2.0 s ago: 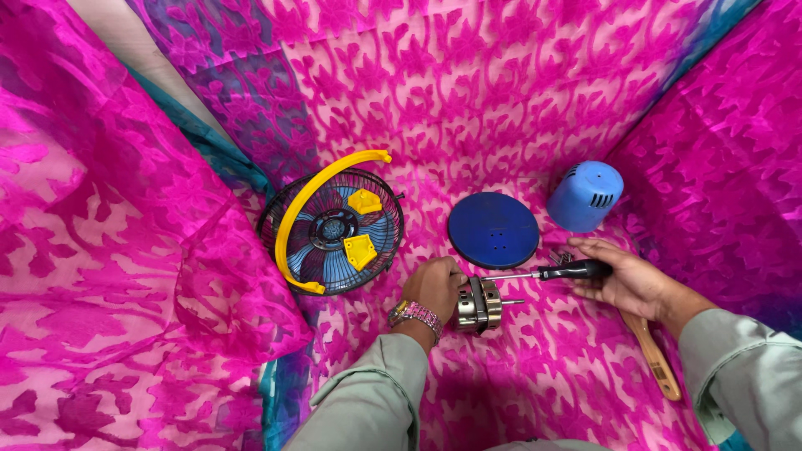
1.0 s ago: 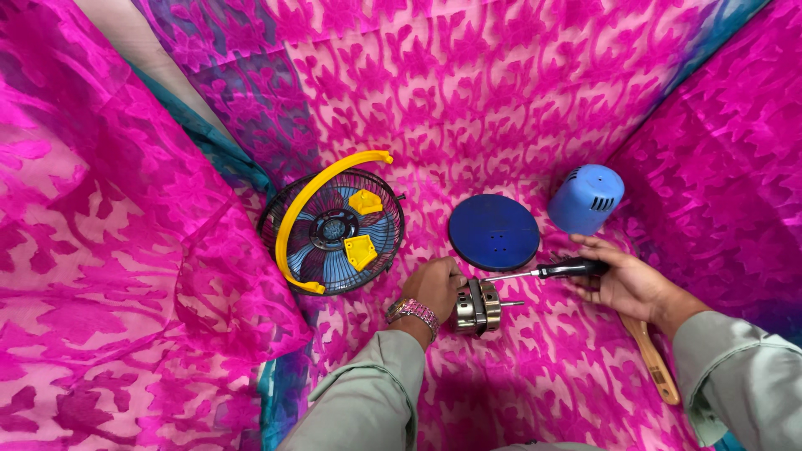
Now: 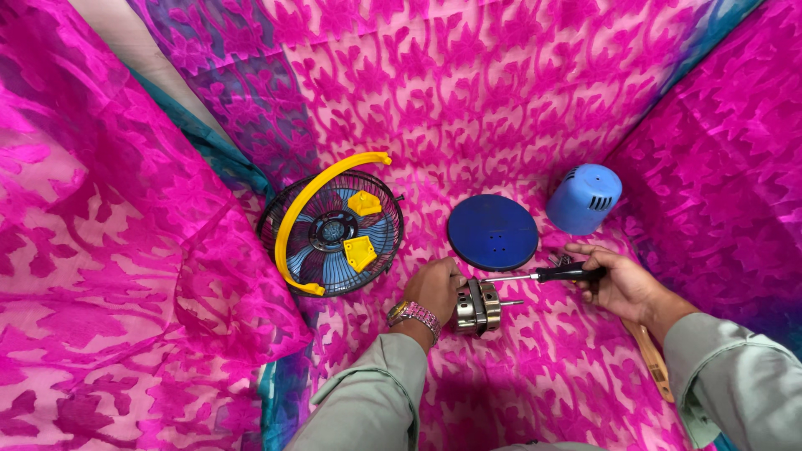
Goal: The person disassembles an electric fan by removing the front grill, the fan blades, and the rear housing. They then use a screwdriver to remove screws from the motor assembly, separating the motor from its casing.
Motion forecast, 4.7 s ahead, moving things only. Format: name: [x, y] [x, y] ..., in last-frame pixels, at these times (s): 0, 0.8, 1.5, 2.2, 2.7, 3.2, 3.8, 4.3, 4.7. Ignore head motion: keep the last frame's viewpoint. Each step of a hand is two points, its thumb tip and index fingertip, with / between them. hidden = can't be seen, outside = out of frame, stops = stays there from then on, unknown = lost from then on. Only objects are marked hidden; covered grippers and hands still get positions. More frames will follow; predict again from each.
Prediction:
black-handled screwdriver: [558, 273] [532, 298] stops
long metal screw: hidden hidden hidden [480, 278] [480, 279] [479, 281] [481, 280] [521, 264] [553, 261]
right hand: [587, 266]/[566, 249] [552, 317]/[538, 295] [487, 279]/[486, 276] [489, 280]/[489, 277] [488, 281]/[488, 278] [488, 281]/[488, 280] [490, 282]/[490, 282] [534, 267]/[533, 266] [553, 256]/[550, 249]

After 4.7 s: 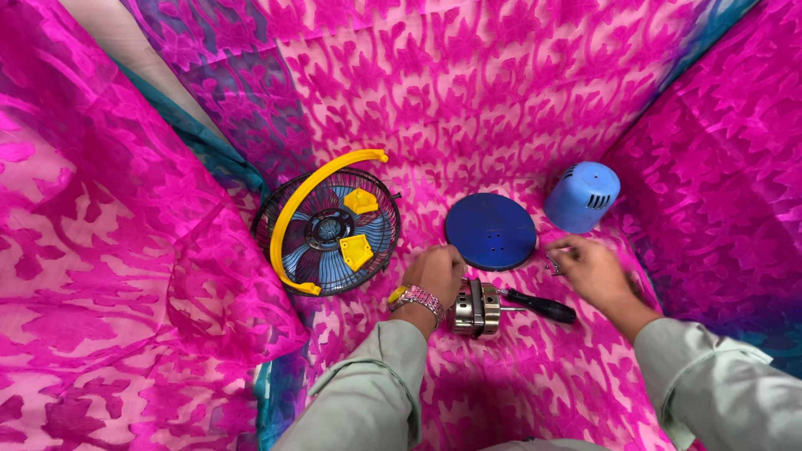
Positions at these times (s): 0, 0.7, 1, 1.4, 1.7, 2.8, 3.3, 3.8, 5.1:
black-handled screwdriver: [536, 304] [536, 304] [536, 304] [519, 299] [517, 301] [537, 276] [534, 267] stops
metal fan motor: [475, 309] [475, 309] [478, 310] [476, 304] [468, 312] [456, 301] stops
left hand: [464, 266]/[461, 267] [486, 265]/[484, 272] [488, 336]/[476, 277] [485, 331]/[463, 281] [474, 303]/[451, 302] [442, 276]/[440, 275] stops
right hand: [552, 257]/[549, 250] [500, 274]/[500, 273] [559, 262]/[561, 261] [517, 292]/[516, 285] [519, 319]/[513, 298] [556, 260]/[538, 267] [552, 252]/[534, 258] [550, 245]/[537, 257] [559, 244]/[554, 243]

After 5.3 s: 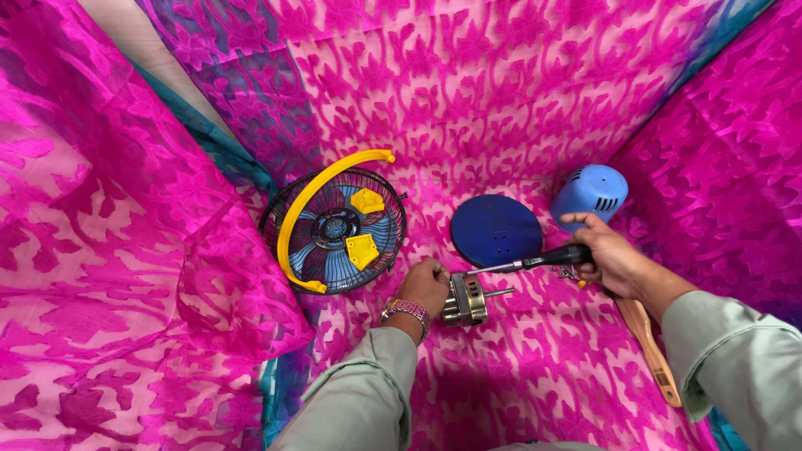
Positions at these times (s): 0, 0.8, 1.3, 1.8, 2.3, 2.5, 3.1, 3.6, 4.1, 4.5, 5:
right hand: [571, 239]/[560, 223] [569, 238]/[555, 222] [571, 234]/[558, 217] [569, 244]/[555, 218] [569, 246]/[564, 221] [568, 238]/[567, 219] [571, 232]/[569, 212] [571, 239]/[567, 226] [575, 233]/[558, 249] [566, 240]/[559, 243] [569, 245]/[558, 253]

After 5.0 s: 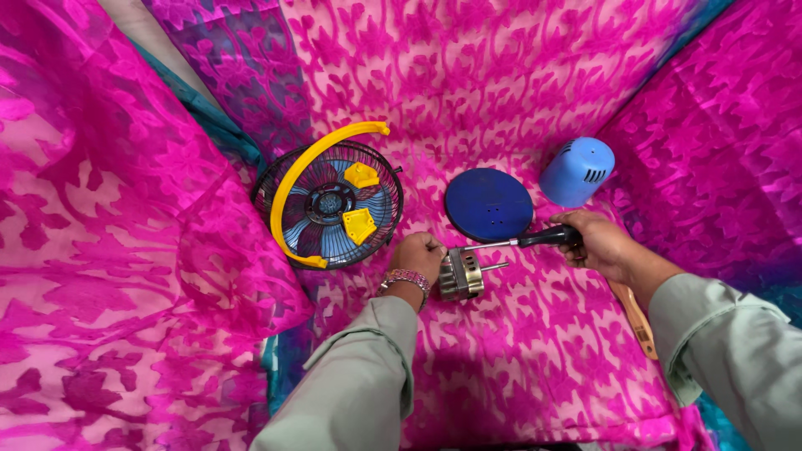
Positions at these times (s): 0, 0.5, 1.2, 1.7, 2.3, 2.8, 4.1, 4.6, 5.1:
right hand: [565, 215]/[553, 223] [576, 228]/[566, 210] [574, 213]/[558, 199] [572, 220]/[558, 207] [570, 216]/[553, 208] [569, 208]/[551, 205] [570, 219]/[556, 207] [577, 218]/[562, 198] [575, 220]/[563, 202]

